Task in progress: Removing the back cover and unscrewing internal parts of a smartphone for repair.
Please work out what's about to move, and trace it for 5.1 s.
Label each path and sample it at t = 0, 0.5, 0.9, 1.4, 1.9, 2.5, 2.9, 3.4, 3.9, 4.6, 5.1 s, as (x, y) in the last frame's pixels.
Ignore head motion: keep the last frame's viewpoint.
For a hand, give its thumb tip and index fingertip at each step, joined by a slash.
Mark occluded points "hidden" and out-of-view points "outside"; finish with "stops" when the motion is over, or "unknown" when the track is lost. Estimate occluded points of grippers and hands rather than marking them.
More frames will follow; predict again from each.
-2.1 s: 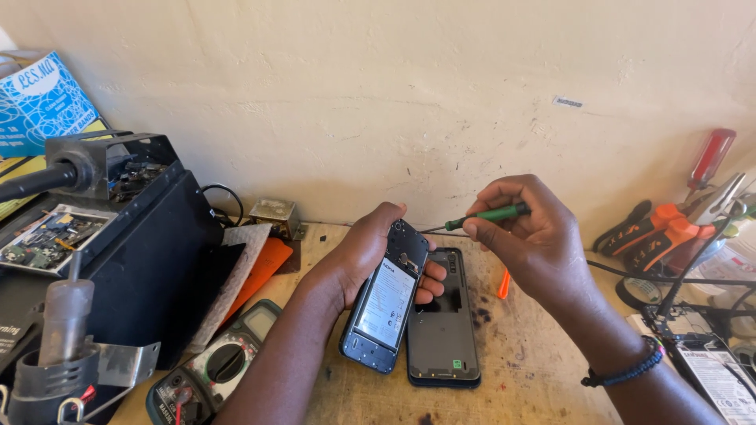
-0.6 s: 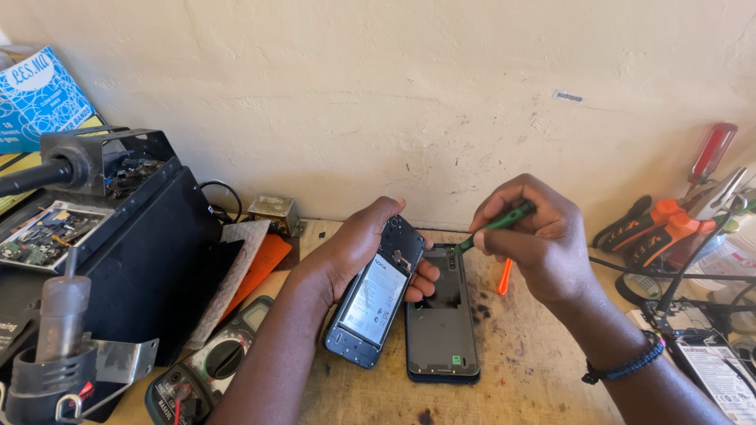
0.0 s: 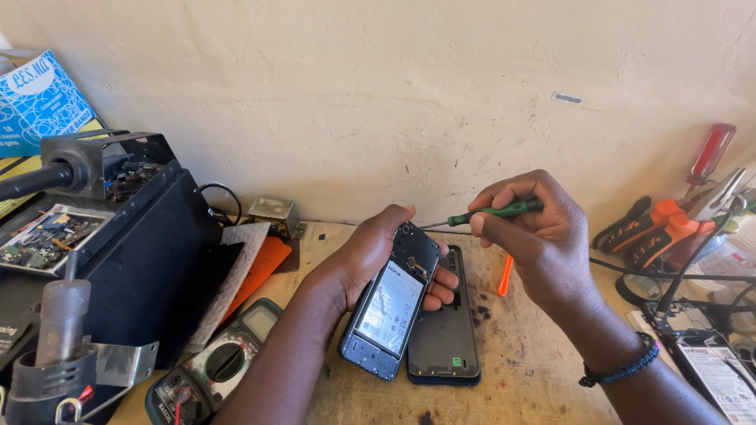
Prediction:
green-handled screwdriver: (478, 216) (475, 216) (471, 218) (468, 219) (469, 216) (473, 215) (471, 218) (468, 217) (474, 221) (465, 227) (466, 224)
right hand: (473, 219)/(496, 208) (469, 223)/(490, 210) (464, 223)/(479, 205) (465, 227)/(474, 214) (470, 220)/(474, 195) (473, 217)/(482, 199) (466, 224)/(474, 208) (468, 213)/(476, 192) (475, 217)/(480, 208) (463, 217)/(468, 205) (470, 211)/(466, 207)

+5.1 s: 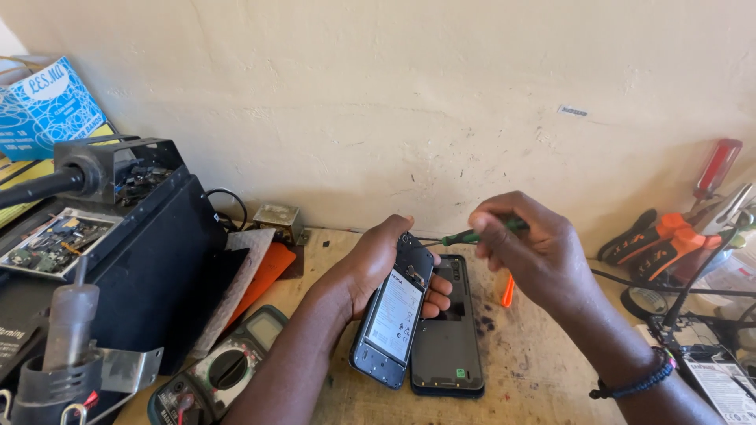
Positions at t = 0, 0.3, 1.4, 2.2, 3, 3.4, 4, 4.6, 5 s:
right hand: (477, 221)/(472, 217) (469, 240)/(471, 201) (471, 237)/(477, 215) (474, 227)/(479, 222) (472, 241)/(482, 218) (471, 237)/(481, 222) (476, 236)/(484, 231) (477, 243)/(482, 227) (477, 234)/(482, 233)

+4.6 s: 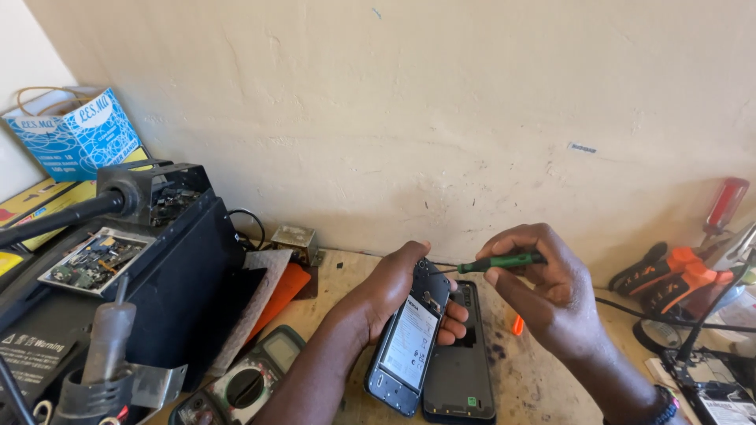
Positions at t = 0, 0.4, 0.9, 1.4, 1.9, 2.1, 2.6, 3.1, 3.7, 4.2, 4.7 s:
opened smartphone with exposed battery: (409, 336) (409, 337) (409, 336) (408, 335) (407, 335) (409, 334) (408, 335) (406, 334) (406, 333) (387, 319) (387, 334)
green-handled screwdriver: (487, 264) (488, 265) (487, 267) (486, 267) (487, 266) (488, 266) (487, 264) (486, 265) (487, 265) (501, 279) (491, 290)
left hand: (427, 244)/(459, 290) (426, 242)/(457, 288) (426, 242)/(456, 288) (424, 242)/(458, 287) (425, 242)/(456, 288) (427, 241)/(459, 286) (426, 243)/(457, 288) (425, 243)/(457, 289) (426, 242)/(456, 289) (408, 229)/(438, 271) (434, 252)/(453, 304)
right hand: (491, 270)/(496, 254) (490, 261)/(495, 259) (489, 266)/(496, 260) (490, 266)/(498, 262) (490, 267)/(496, 256) (490, 261)/(500, 255) (491, 274)/(500, 253) (483, 264)/(497, 256) (486, 275)/(498, 261) (493, 287)/(506, 268) (484, 300)/(486, 279)

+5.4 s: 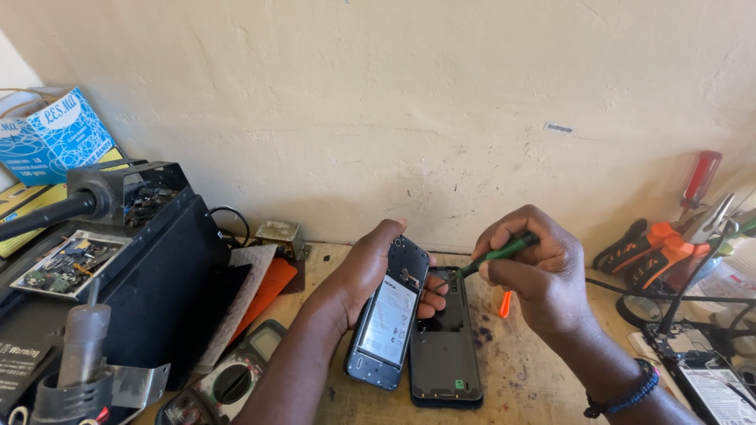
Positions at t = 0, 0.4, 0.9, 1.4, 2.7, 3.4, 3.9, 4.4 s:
opened smartphone with exposed battery: (389, 313) (403, 312) (402, 322) (401, 323) (397, 322) (397, 323) (395, 320) (377, 314)
green-handled screwdriver: (489, 257) (490, 254) (479, 242) (478, 243) (472, 240) (472, 239) (474, 239) (479, 270)
left hand: (408, 223)/(440, 263) (411, 220)/(447, 254) (418, 227)/(455, 268) (416, 228)/(455, 264) (412, 227)/(448, 266) (410, 227)/(446, 265) (410, 224)/(444, 261) (409, 219)/(440, 266)
right hand: (480, 267)/(491, 248) (486, 260)/(502, 244) (474, 248)/(492, 238) (473, 249)/(492, 238) (468, 243)/(482, 213) (463, 244)/(486, 206) (473, 248)/(486, 217) (464, 280)/(465, 255)

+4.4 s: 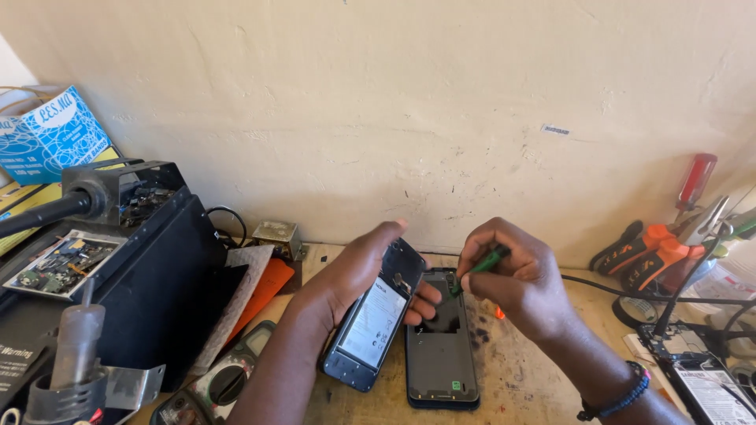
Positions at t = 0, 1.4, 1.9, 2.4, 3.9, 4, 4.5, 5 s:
opened smartphone with exposed battery: (374, 315) (398, 327) (399, 332) (396, 331) (401, 298) (405, 304) (401, 311) (402, 312)
green-handled screwdriver: (476, 272) (475, 247) (473, 251) (472, 249) (472, 212) (473, 217) (473, 223) (475, 225)
left hand: (407, 220)/(437, 267) (415, 228)/(457, 268) (419, 228)/(454, 275) (417, 227)/(451, 276) (411, 200)/(448, 246) (415, 204)/(449, 251) (414, 209)/(448, 258) (413, 209)/(449, 261)
right hand: (462, 281)/(463, 257) (470, 249)/(485, 241) (481, 239)/(479, 232) (475, 242)/(472, 224) (468, 210)/(478, 200) (469, 218)/(480, 200) (461, 234)/(481, 200) (474, 228)/(488, 209)

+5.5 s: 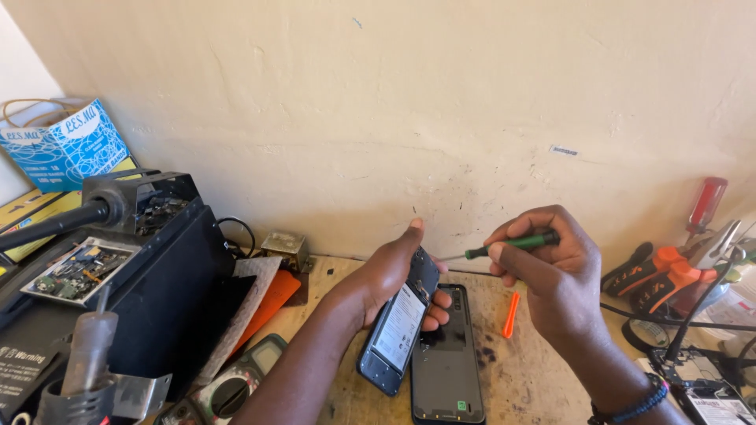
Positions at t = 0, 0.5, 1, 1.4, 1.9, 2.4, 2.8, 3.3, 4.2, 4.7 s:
opened smartphone with exposed battery: (399, 321) (385, 328) (388, 333) (405, 326) (413, 327) stops
green-handled screwdriver: (497, 248) (485, 278) (486, 280) (502, 262) (499, 253) (491, 258) (480, 260) (473, 259) stops
left hand: (414, 218)/(444, 272) (438, 225)/(445, 296) (443, 232)/(449, 306) (435, 216)/(464, 288) (430, 217)/(480, 276) (429, 218)/(482, 275) (417, 220)/(468, 272) (415, 220)/(460, 270) stops
right hand: (493, 249)/(513, 236) (470, 289)/(471, 272) (473, 287)/(475, 271) (497, 263)/(510, 247) (499, 249)/(523, 239) (486, 256)/(510, 247) (461, 267)/(478, 257) (472, 260)/(472, 238) (472, 254)/(476, 229) (475, 257)/(480, 230)

